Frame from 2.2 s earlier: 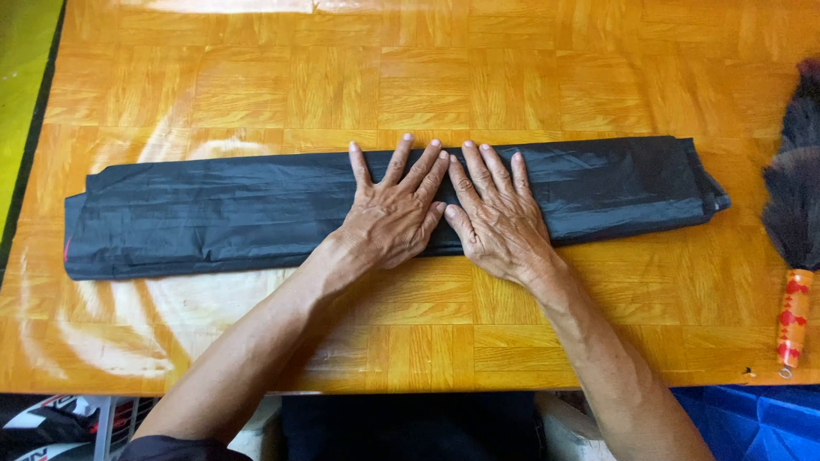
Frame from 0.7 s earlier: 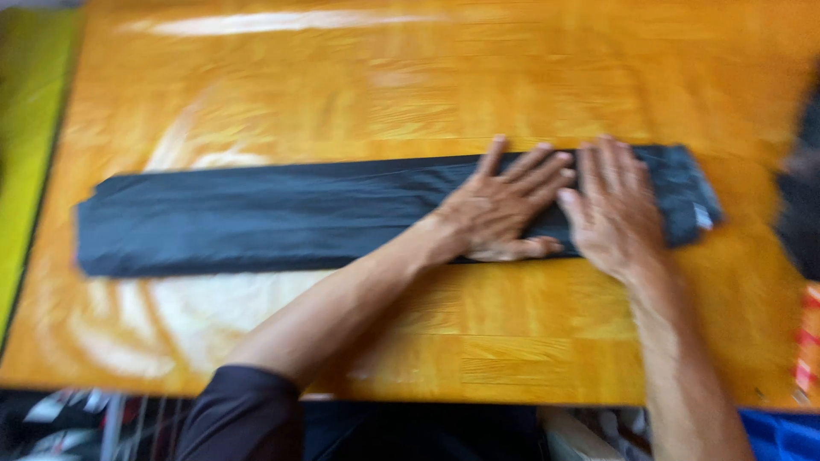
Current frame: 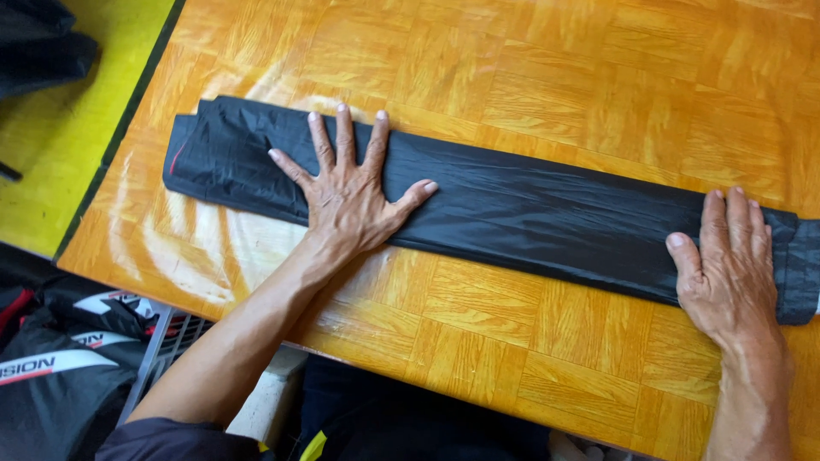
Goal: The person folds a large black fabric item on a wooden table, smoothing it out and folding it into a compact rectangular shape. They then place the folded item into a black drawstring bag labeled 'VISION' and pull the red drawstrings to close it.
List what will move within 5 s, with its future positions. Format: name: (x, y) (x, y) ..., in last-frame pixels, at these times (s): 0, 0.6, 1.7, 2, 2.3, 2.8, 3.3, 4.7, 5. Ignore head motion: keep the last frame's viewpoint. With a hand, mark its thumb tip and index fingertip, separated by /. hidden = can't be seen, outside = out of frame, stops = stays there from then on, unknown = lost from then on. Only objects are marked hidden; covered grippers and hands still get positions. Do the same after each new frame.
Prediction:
long folded black fabric: (493, 209) (493, 209) (562, 246) (563, 246) (563, 246) (576, 251) (564, 248) (552, 237) (547, 239)
left hand: (432, 185)/(384, 112) (380, 162)/(359, 119) (400, 188)/(384, 131) (369, 174)/(360, 124) (360, 162)/(345, 118) (336, 130)/(301, 115) (393, 88)/(364, 53) (312, 105)/(311, 96) (299, 131)/(270, 88)
right hand: (677, 241)/(717, 194) (396, 172)/(402, 130) (442, 209)/(469, 155) (376, 192)/(379, 137) (361, 190)/(361, 134) (343, 197)/(370, 131) (346, 195)/(383, 133) (345, 193)/(379, 126) (339, 201)/(378, 128)

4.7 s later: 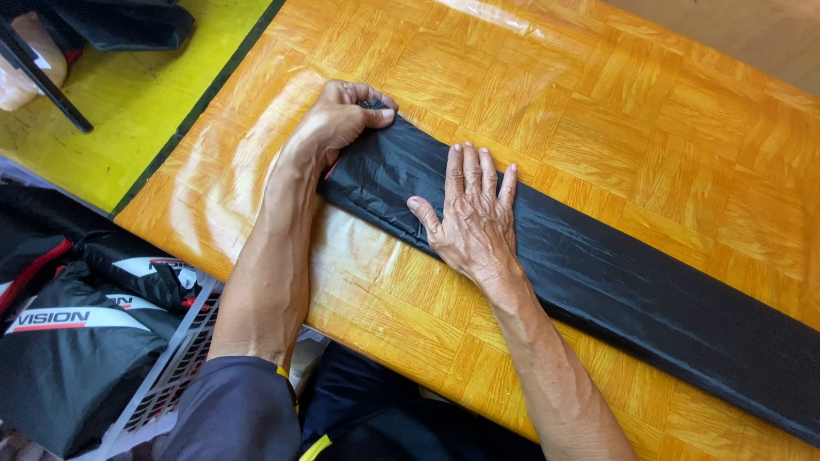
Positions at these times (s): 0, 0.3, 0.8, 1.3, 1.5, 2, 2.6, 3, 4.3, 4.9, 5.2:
long folded black fabric: (602, 275) (604, 275) (598, 272) (605, 278) (610, 281) (599, 273) (599, 272) (584, 269) stops
left hand: (393, 115)/(394, 106) (381, 136)/(366, 92) (346, 185)/(343, 161) (354, 180)/(362, 154) (357, 183)/(359, 154) (350, 180)/(330, 162) (318, 177)/(318, 160) (390, 163)/(394, 113) (477, 232)/(471, 155) (491, 254)/(507, 184) (502, 254)/(512, 183)
right hand: (412, 201)/(457, 146) (406, 207)/(456, 147) (390, 223)/(451, 146) (389, 223)/(449, 146) (388, 223)/(450, 145) (389, 222)/(451, 144) (386, 226)/(451, 144) (390, 234)/(452, 148) (452, 266)/(513, 178) (570, 298)/(630, 232) (616, 306)/(683, 253)

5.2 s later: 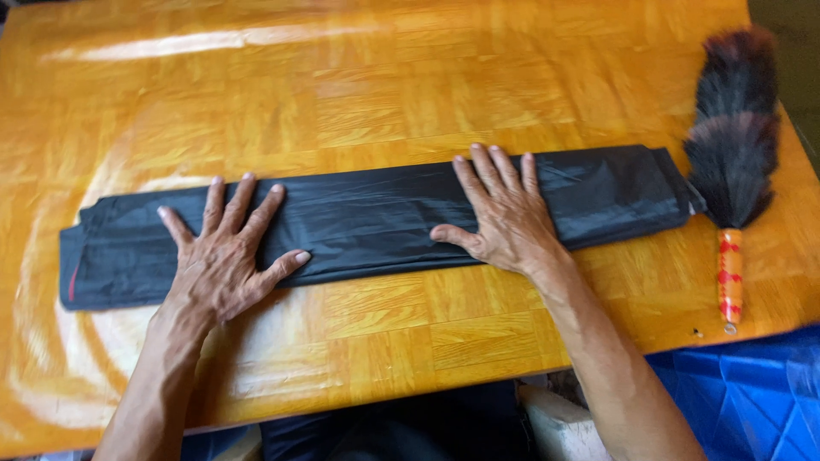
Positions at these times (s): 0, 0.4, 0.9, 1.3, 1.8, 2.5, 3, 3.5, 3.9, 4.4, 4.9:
long folded black fabric: (382, 223) (382, 223) (382, 223) (382, 223) (384, 219) (343, 230) (341, 230) (301, 231) (300, 233) (308, 228) (282, 224)
left hand: (306, 256)/(281, 188) (462, 243)/(472, 186) (494, 243)/(502, 190) (557, 217)/(555, 188) (555, 212)/(559, 185) (555, 235)/(565, 183) (555, 242)/(560, 173) (494, 103)/(515, 121) (497, 186)/(504, 156) (487, 182)/(500, 157) (446, 226)/(462, 181)
right hand: (435, 235)/(459, 159) (455, 204)/(471, 153) (528, 190)/(542, 150) (584, 173)/(627, 130) (630, 226)/(623, 210) (585, 217)/(599, 194) (569, 223)/(575, 209) (550, 249)/(511, 195) (554, 260)/(509, 202) (465, 201)/(493, 152) (445, 218)/(456, 158)

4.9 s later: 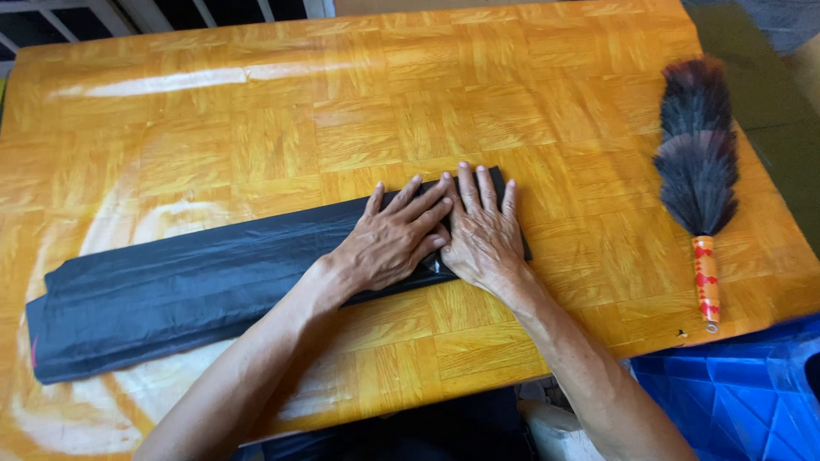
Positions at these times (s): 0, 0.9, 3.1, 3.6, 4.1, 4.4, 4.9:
black VISION pouch with red zipper: hidden hidden outside outside outside (242, 122) (271, 116)
left hand: (441, 239)/(454, 198) (424, 230)/(430, 192) unknown
right hand: (438, 233)/(447, 177) (428, 204)/(443, 166) outside outside (101, 122)/(76, 116) (346, 106)/(330, 112) (267, 178)/(275, 157)

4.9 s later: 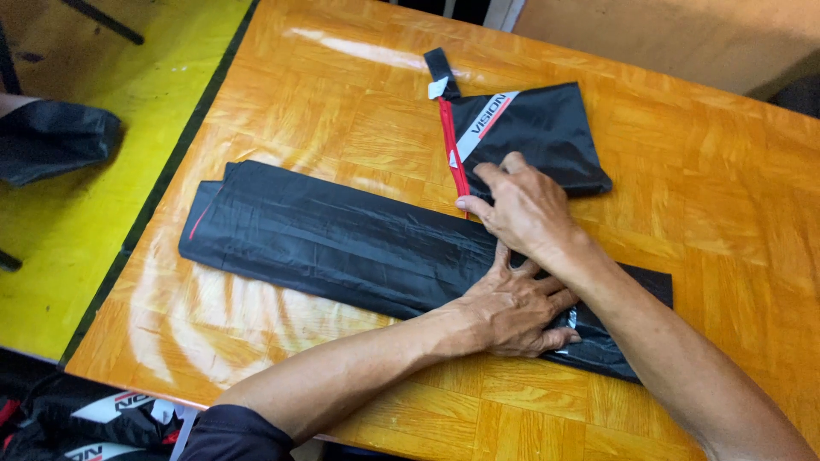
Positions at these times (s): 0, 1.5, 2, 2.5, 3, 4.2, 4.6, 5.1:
long folded black fabric: (423, 265) (423, 265) (423, 265) (423, 265) (429, 266) (368, 241) (367, 240) (433, 280)
black VISION pouch with red zipper: (523, 141) (677, 210) (682, 210) (695, 218) stops
left hand: (572, 338)/(588, 288) (591, 341)/(612, 290) (589, 340)/(609, 291) (588, 340)/(608, 290) (583, 337)/(604, 288) (526, 218)/(538, 211) (514, 197)/(511, 195) (581, 241)/(579, 220)
right hand: (473, 192)/(484, 172) (673, 268)/(666, 257) (674, 268)/(668, 257) (694, 309)/(695, 295) (646, 358)/(657, 368) (542, 348)/(534, 307) (531, 361)/(529, 292) (605, 387)/(609, 304)

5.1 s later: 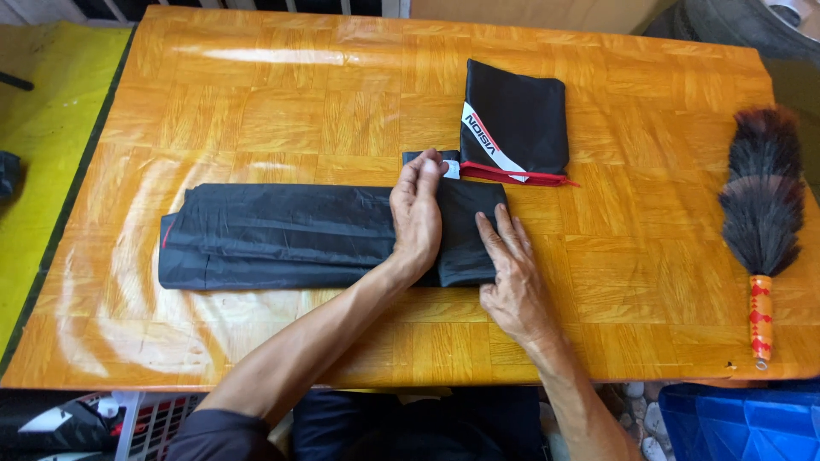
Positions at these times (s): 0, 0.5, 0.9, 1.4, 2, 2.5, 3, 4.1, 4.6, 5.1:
long folded black fabric: (336, 236) (357, 238) (363, 235) stops
black VISION pouch with red zipper: (514, 124) (514, 124) (514, 124) (514, 124) (514, 124) (516, 123) (467, 126) (474, 126) (475, 126) (484, 118)
left hand: (431, 164)/(437, 151) (449, 291)/(456, 239) (455, 289)/(467, 266) (447, 286)/(455, 284) (459, 250)/(462, 217) (460, 262)/(465, 222) (458, 261)/(464, 222) stops
right hand: (493, 287)/(475, 214) (487, 284)/(487, 215) (460, 295)/(478, 215) (446, 271)/(455, 211) (445, 256)/(444, 220) (555, 189)/(543, 170) (520, 184)/(505, 170) (523, 184)/(514, 168) (521, 183)/(514, 169) (535, 173)/(528, 156)

